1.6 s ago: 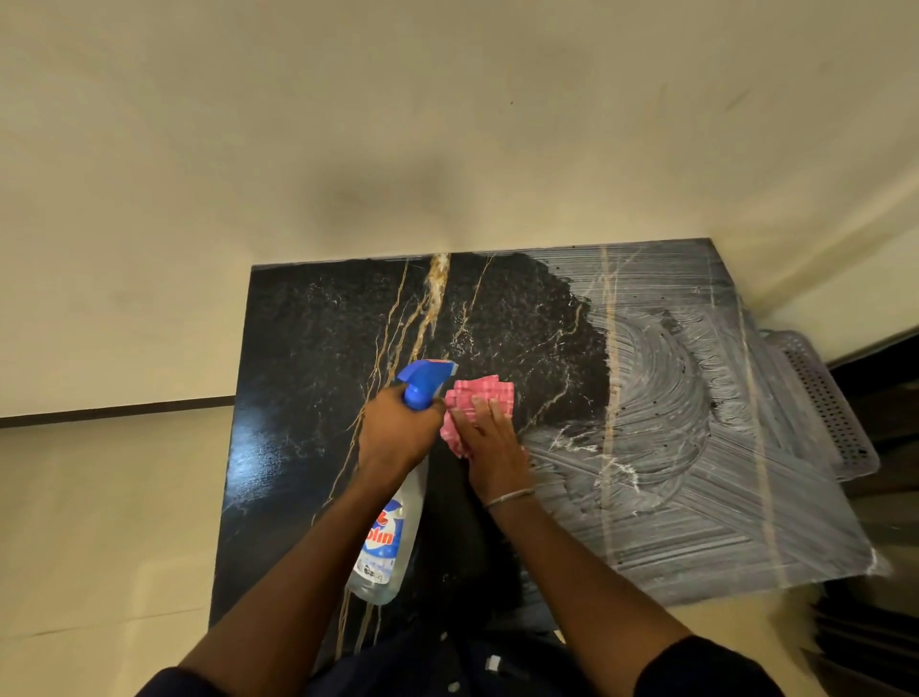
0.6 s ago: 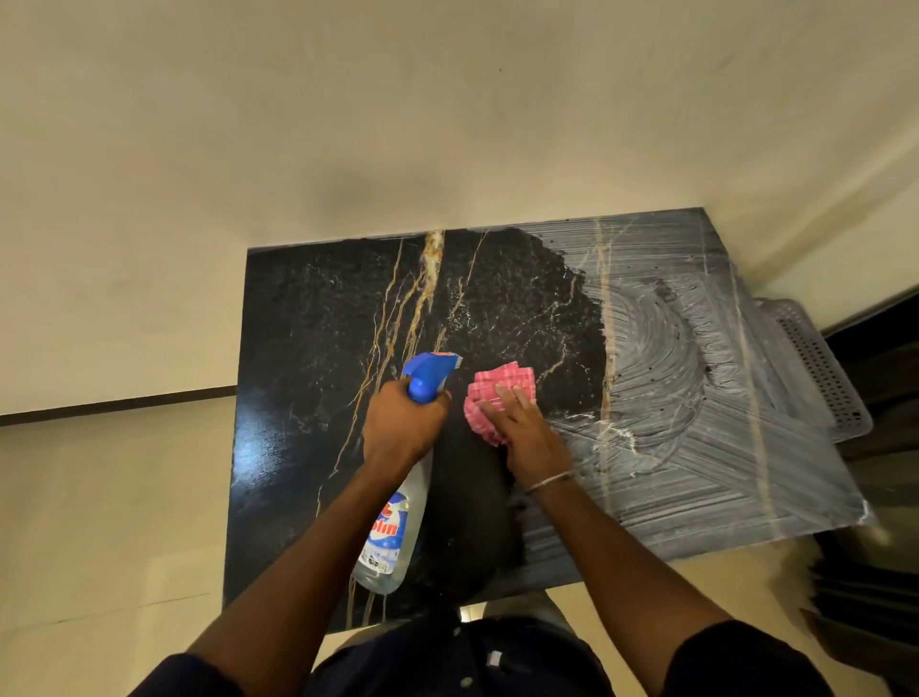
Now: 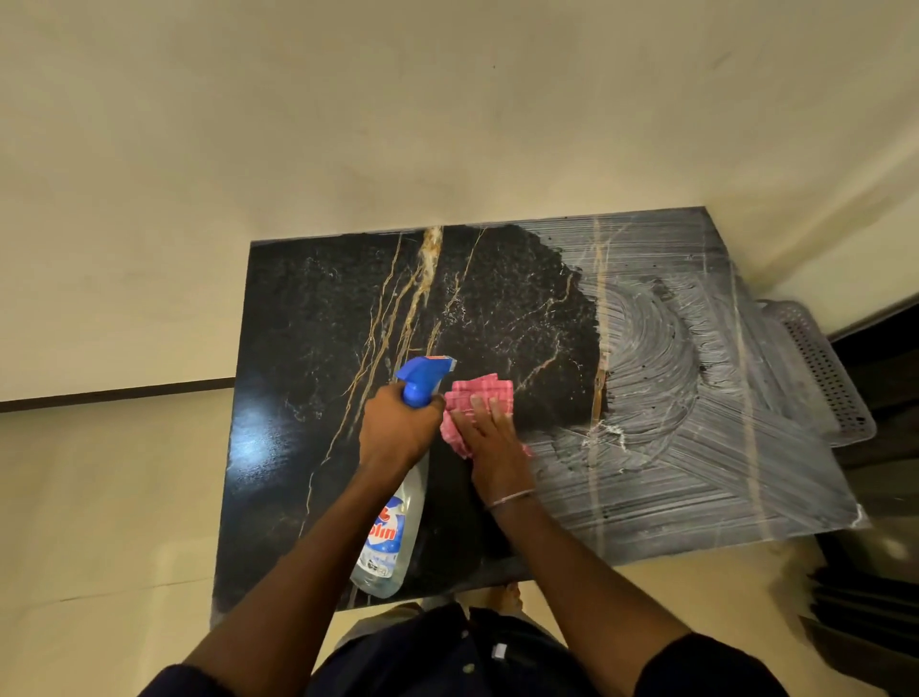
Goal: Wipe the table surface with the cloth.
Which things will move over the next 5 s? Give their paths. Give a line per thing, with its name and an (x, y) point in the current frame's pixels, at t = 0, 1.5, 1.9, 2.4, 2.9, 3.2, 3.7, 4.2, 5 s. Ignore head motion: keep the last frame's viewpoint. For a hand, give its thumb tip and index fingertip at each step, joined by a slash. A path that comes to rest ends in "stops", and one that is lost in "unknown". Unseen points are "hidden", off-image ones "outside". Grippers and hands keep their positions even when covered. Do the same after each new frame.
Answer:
clear spray bottle with blue nozzle: (402, 497) (460, 564) (460, 569) (449, 585) (432, 585) (430, 594) (414, 604) (449, 598) (592, 541)
pink checked cloth: (478, 407) (526, 442) (587, 440) (498, 480) (603, 471) (514, 505) (531, 516) (618, 512) (700, 471)
left hand: (437, 397)/(426, 395) (483, 457)/(473, 458) (477, 462)/(465, 461) (475, 478)/(466, 481) (468, 478)/(455, 475) (466, 485)/(457, 489) (452, 497)/(441, 491) (494, 496)/(478, 484) (620, 447)/(615, 449)
right hand: (484, 468)/(456, 414) (518, 504)/(508, 447) (589, 493)/(574, 445) (485, 546)/(473, 482) (593, 520)/(588, 469) (522, 562)/(496, 505) (524, 574)/(517, 513) (627, 566)/(606, 516) (702, 511)/(689, 470)

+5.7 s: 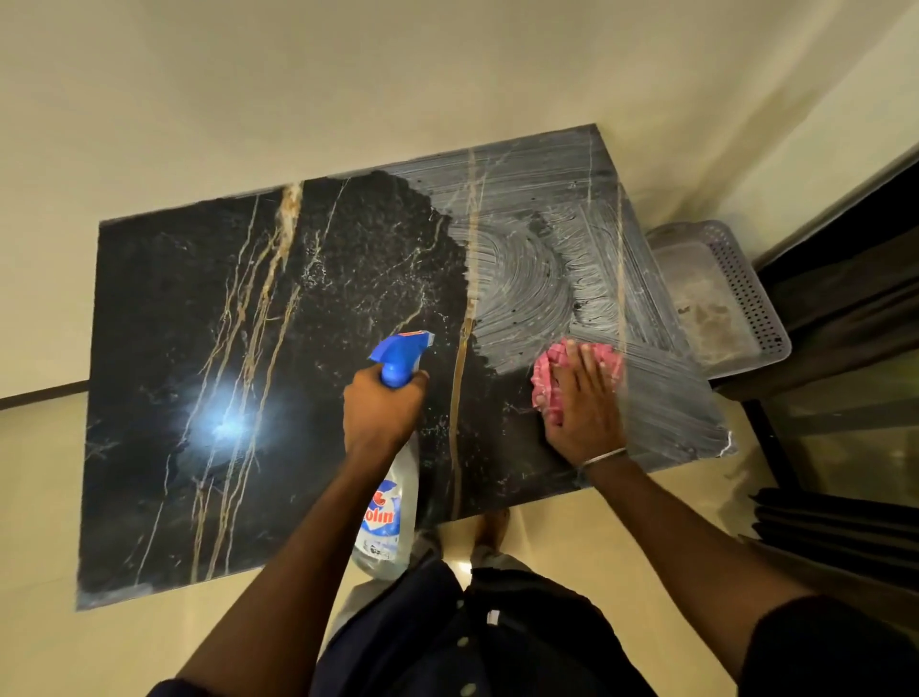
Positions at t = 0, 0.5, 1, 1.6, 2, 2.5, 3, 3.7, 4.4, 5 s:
clear spray bottle with blue nozzle: (401, 477) (364, 440) (350, 425) (352, 408) (361, 401) (341, 396) (339, 376) (378, 340) (370, 342) (361, 330)
pink checked cloth: (576, 374) (480, 373) (475, 341) (546, 309) (459, 314) (477, 285) (545, 261) (535, 233) (521, 219) (435, 218)
left hand: (420, 374)/(411, 385) (395, 342)/(386, 351) (382, 329)/(373, 335) (384, 318)/(376, 317) (389, 310)/(382, 313) (367, 304)/(358, 307) (372, 288)/(364, 296) (400, 256)/(392, 262) (391, 257)/(380, 265) (380, 251)/(370, 257)
right hand: (553, 406)/(564, 353) (471, 411)/(461, 360) (455, 369)/(456, 325) (517, 335)/(532, 294) (452, 347)/(442, 305) (456, 314)/(459, 273) (525, 293)/(534, 250) (517, 266)/(519, 224) (508, 250)/(506, 207) (431, 252)/(418, 215)

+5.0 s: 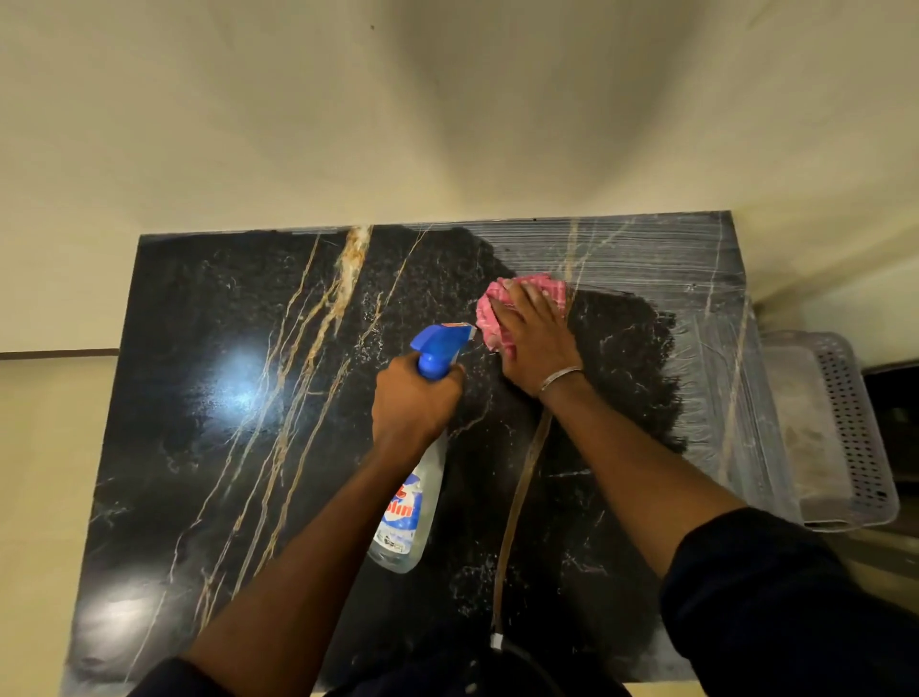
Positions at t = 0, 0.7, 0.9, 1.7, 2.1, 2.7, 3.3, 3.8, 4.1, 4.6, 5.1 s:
clear spray bottle with blue nozzle: (421, 471) (411, 451) (407, 436) (396, 420) (404, 431) (499, 400) (536, 405) (548, 435) (546, 462) (561, 473) (588, 500)
pink checked cloth: (520, 305) (499, 281) (577, 268) (545, 243) (535, 255) (614, 245) (676, 240) (646, 298) (690, 306) (700, 334) (623, 392)
left hand: (458, 367)/(446, 377) (446, 349)/(434, 360) (445, 335)/(436, 344) (428, 320)/(418, 330) (442, 328)/(433, 337) (532, 301)/(525, 309) (570, 299)/(559, 306) (586, 323)/(578, 327) (582, 347)/(574, 352) (605, 355)/(592, 360) (630, 387)/(621, 396)
right hand: (507, 344)/(500, 296) (481, 321)/(477, 274) (555, 300)/(561, 249) (522, 274)/(526, 224) (522, 289)/(515, 241) (584, 279)/(594, 226) (642, 277)/(653, 228) (632, 336)/(623, 287) (653, 336)/(666, 287) (678, 365)/(675, 318) (604, 438)/(587, 389)

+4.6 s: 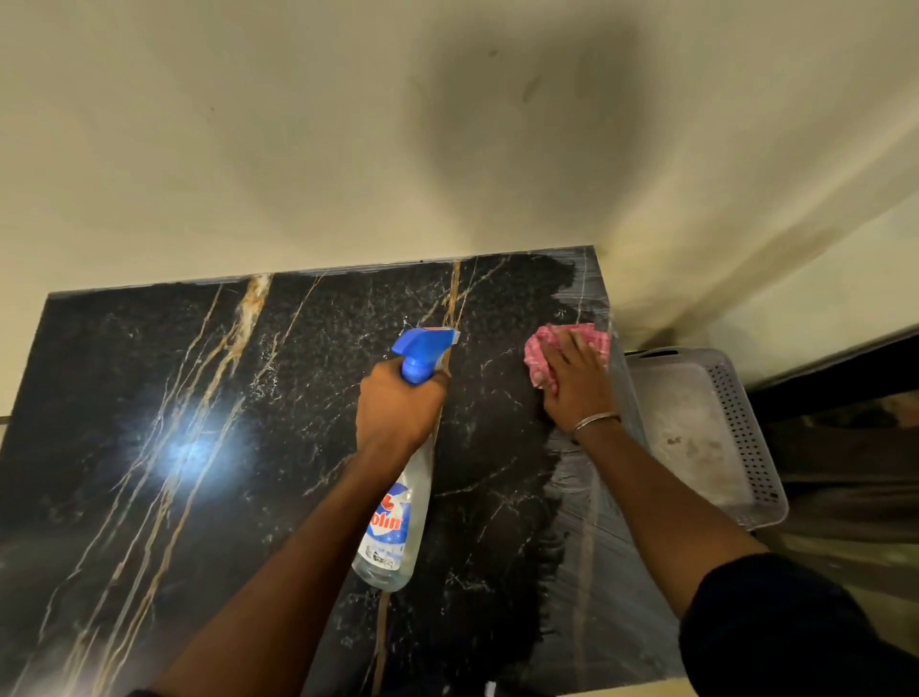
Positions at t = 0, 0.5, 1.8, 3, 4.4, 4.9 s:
clear spray bottle with blue nozzle: (406, 483) (428, 506) (400, 605) outside outside (505, 683)
pink checked cloth: (566, 352) (497, 409) (500, 491) (603, 554) (613, 654) (595, 631)
left hand: (444, 370)/(434, 376) (465, 398)/(456, 406) (451, 480)/(436, 499) (443, 569)/(432, 575) (526, 596)/(514, 596) (564, 563)/(548, 555)
right hand: (550, 382)/(545, 340) (483, 454)/(464, 409) (482, 540)/(471, 478) (584, 598)/(577, 534) (592, 694)/(582, 632) (571, 674)/(563, 606)

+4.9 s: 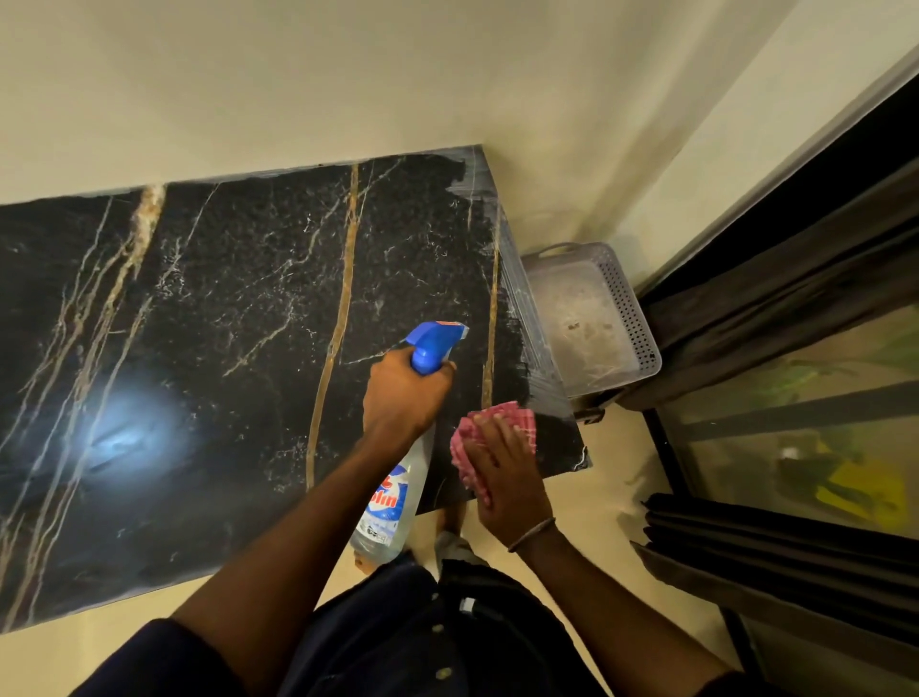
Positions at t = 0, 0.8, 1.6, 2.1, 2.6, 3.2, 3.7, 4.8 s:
clear spray bottle with blue nozzle: (408, 463) (422, 438) (395, 401) (353, 365) (350, 340) (358, 328) (365, 315) (356, 284)
pink checked cloth: (492, 441) (474, 395) (467, 340) (475, 302) (524, 280) (492, 260) (436, 249) (485, 198)
left hand: (448, 364)/(437, 364) (450, 338)/(441, 348) (416, 301)/(407, 318) (381, 270)/(368, 284) (379, 248)/(370, 261) (384, 239)/(375, 248) (391, 229)/(381, 242) (381, 199)/(373, 210)
right hand: (475, 477)/(466, 428) (465, 449)/(443, 395) (468, 386)/(445, 340) (457, 337)/(453, 289) (506, 314)/(512, 268) (483, 295)/(474, 247) (424, 285)/(411, 246) (475, 231)/(468, 182)

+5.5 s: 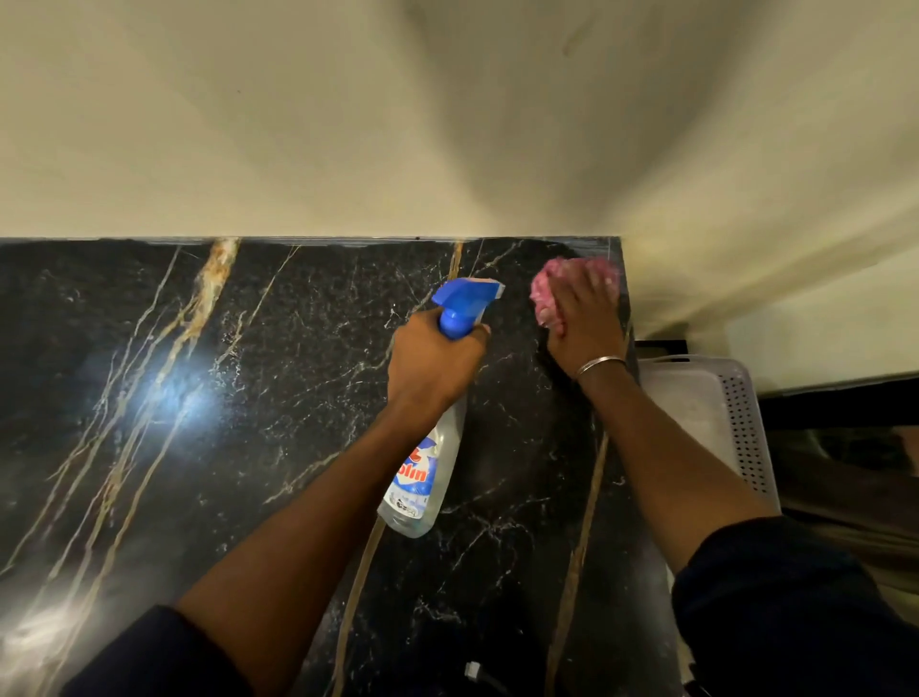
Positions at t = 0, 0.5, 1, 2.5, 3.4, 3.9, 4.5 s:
clear spray bottle with blue nozzle: (437, 434) (399, 419) (303, 421) (491, 502) (495, 487) (486, 453) (519, 561)
pink checked cloth: (574, 289) (503, 260) (356, 254) (638, 381) (607, 312) (600, 260) (627, 441)
left hand: (483, 326)/(473, 335) (439, 308)/(431, 322) (334, 304)/(326, 321) (573, 392)/(557, 385) (563, 371)/(537, 371) (543, 339)/(531, 341) (587, 441)/(564, 432)
right hand: (557, 327)/(553, 272) (466, 289)/(479, 240) (342, 300)/(330, 267) (685, 370)/(632, 336) (582, 334)/(589, 290) (567, 281)/(584, 247) (595, 470)/(615, 419)

